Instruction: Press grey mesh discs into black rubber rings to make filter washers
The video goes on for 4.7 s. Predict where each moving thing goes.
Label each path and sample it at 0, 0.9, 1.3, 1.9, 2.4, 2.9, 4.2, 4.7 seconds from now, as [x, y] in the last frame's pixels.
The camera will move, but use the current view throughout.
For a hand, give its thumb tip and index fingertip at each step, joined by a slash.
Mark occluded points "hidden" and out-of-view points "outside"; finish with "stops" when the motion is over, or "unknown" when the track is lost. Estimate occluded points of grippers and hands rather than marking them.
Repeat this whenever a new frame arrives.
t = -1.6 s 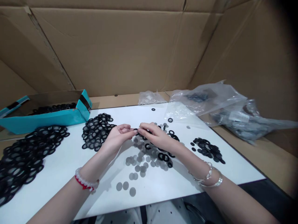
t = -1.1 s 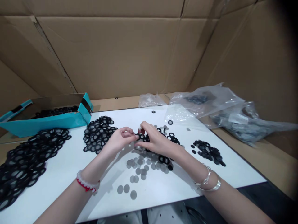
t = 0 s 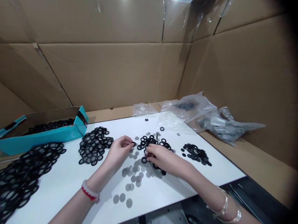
black rubber ring: [133, 144] [130, 140] [130, 139] [131, 140] [132, 142] [132, 141] hidden hidden
black rubber ring: hidden hidden hidden hidden hidden hidden [138, 152] [132, 145]
left hand: [135, 144]/[133, 144] [133, 141]/[128, 140] [132, 140]/[127, 141] [133, 140]/[130, 139] [135, 142]/[130, 141] [133, 141]/[130, 141] [139, 153]/[139, 154] [134, 143]/[132, 144]
right hand: [150, 157]/[151, 162] [132, 138]/[136, 143] [132, 139]/[137, 143] [133, 139]/[139, 144] [134, 138]/[140, 144] [133, 140]/[138, 144] [151, 163]/[153, 166] [136, 145]/[138, 144]

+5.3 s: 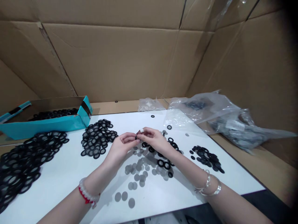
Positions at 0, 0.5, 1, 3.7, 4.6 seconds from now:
left hand: [142, 141]/[138, 137] [138, 135]/[134, 132] [136, 135]/[133, 133] unknown

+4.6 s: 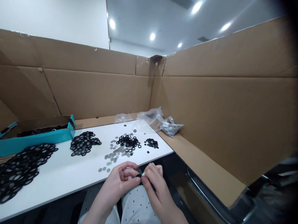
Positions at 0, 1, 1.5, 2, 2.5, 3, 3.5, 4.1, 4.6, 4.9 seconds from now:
black rubber ring: [139, 177] [134, 182] [135, 189] [134, 188] [135, 192] [117, 169] hidden hidden hidden hidden
grey mesh disc: hidden hidden hidden hidden [135, 192] [117, 169] hidden hidden hidden hidden
left hand: [143, 177]/[139, 169] [136, 181]/[132, 175] [138, 188]/[133, 178] [137, 186]/[131, 178] [140, 192]/[134, 181] [120, 167]/[117, 167] [104, 145]/[105, 143] [121, 144]/[125, 142] [124, 142]/[127, 142] [124, 144]/[126, 143]
right hand: [144, 176]/[144, 187] [138, 179]/[141, 188] [138, 182]/[141, 192] [137, 187]/[139, 190] [138, 206]/[135, 193] [131, 180]/[133, 173] [129, 146]/[127, 146] [125, 149]/[125, 149] [129, 147]/[127, 149] [131, 145]/[131, 147]

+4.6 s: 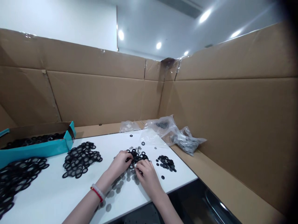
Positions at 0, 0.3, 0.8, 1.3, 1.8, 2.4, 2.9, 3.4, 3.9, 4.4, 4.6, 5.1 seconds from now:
black rubber ring: [129, 159] [127, 161] [132, 166] [139, 168] [133, 186] [132, 196] [130, 199] [105, 209] [98, 204] [100, 203] [100, 203] [100, 208]
grey mesh disc: hidden hidden [138, 166] [140, 168] [133, 188] [132, 198] [130, 201] [105, 209] [98, 204] [99, 205] [99, 204] [100, 208]
left hand: [130, 159]/[134, 160] [131, 163]/[132, 161] [131, 165]/[133, 164] [140, 167]/[138, 165] [134, 187]/[133, 181] [131, 194]/[130, 186] [131, 197]/[130, 190] [105, 206]/[102, 209] [97, 202]/[97, 199] [100, 199]/[96, 200] [100, 199]/[97, 199] [102, 203]/[100, 201]
right hand: [137, 168]/[135, 171] [140, 166]/[140, 170] [140, 164]/[138, 164] [140, 166]/[142, 171] [137, 183]/[141, 190] [136, 193]/[137, 202] [134, 197]/[132, 199] [106, 219]/[107, 213] [105, 203]/[106, 203] [104, 199]/[107, 210] [105, 198]/[108, 208] [105, 200]/[109, 211]

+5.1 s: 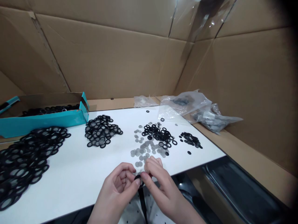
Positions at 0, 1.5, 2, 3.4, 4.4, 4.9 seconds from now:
black rubber ring: [139, 180] [139, 183] [117, 144] hidden hidden hidden
grey mesh disc: [139, 180] [139, 183] [117, 144] hidden hidden hidden
left hand: [141, 176]/[136, 173] [142, 179]/[136, 168] [119, 145]/[119, 146] [142, 124]/[139, 121] stops
right hand: [143, 173]/[150, 184] [143, 189]/[140, 182] [158, 154]/[156, 156] [141, 122]/[142, 124] [142, 120]/[146, 125] [142, 121]/[145, 126]

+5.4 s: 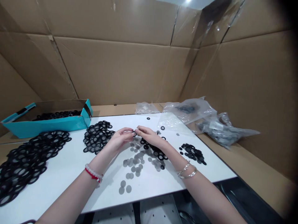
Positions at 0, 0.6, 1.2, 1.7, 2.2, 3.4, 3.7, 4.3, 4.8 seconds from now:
black rubber ring: [135, 133] [135, 133] [133, 134] [133, 134] [133, 135] [134, 137] [111, 131] hidden hidden
black rubber ring: hidden hidden hidden hidden hidden hidden hidden [141, 138] [136, 128]
left hand: [137, 134]/[134, 131] [137, 135]/[135, 131] [135, 134]/[135, 131] [134, 134]/[132, 131] [135, 135]/[131, 131] [135, 136]/[134, 134] [115, 132]/[116, 131] [143, 140]/[144, 139] [137, 132]/[135, 128]
right hand: [135, 131]/[141, 135] [136, 130]/[140, 136] [134, 131]/[140, 136] [135, 131]/[140, 136] [135, 132]/[140, 136] [131, 141]/[137, 135] [145, 150]/[145, 151] [154, 153]/[150, 156] [140, 129]/[138, 127]

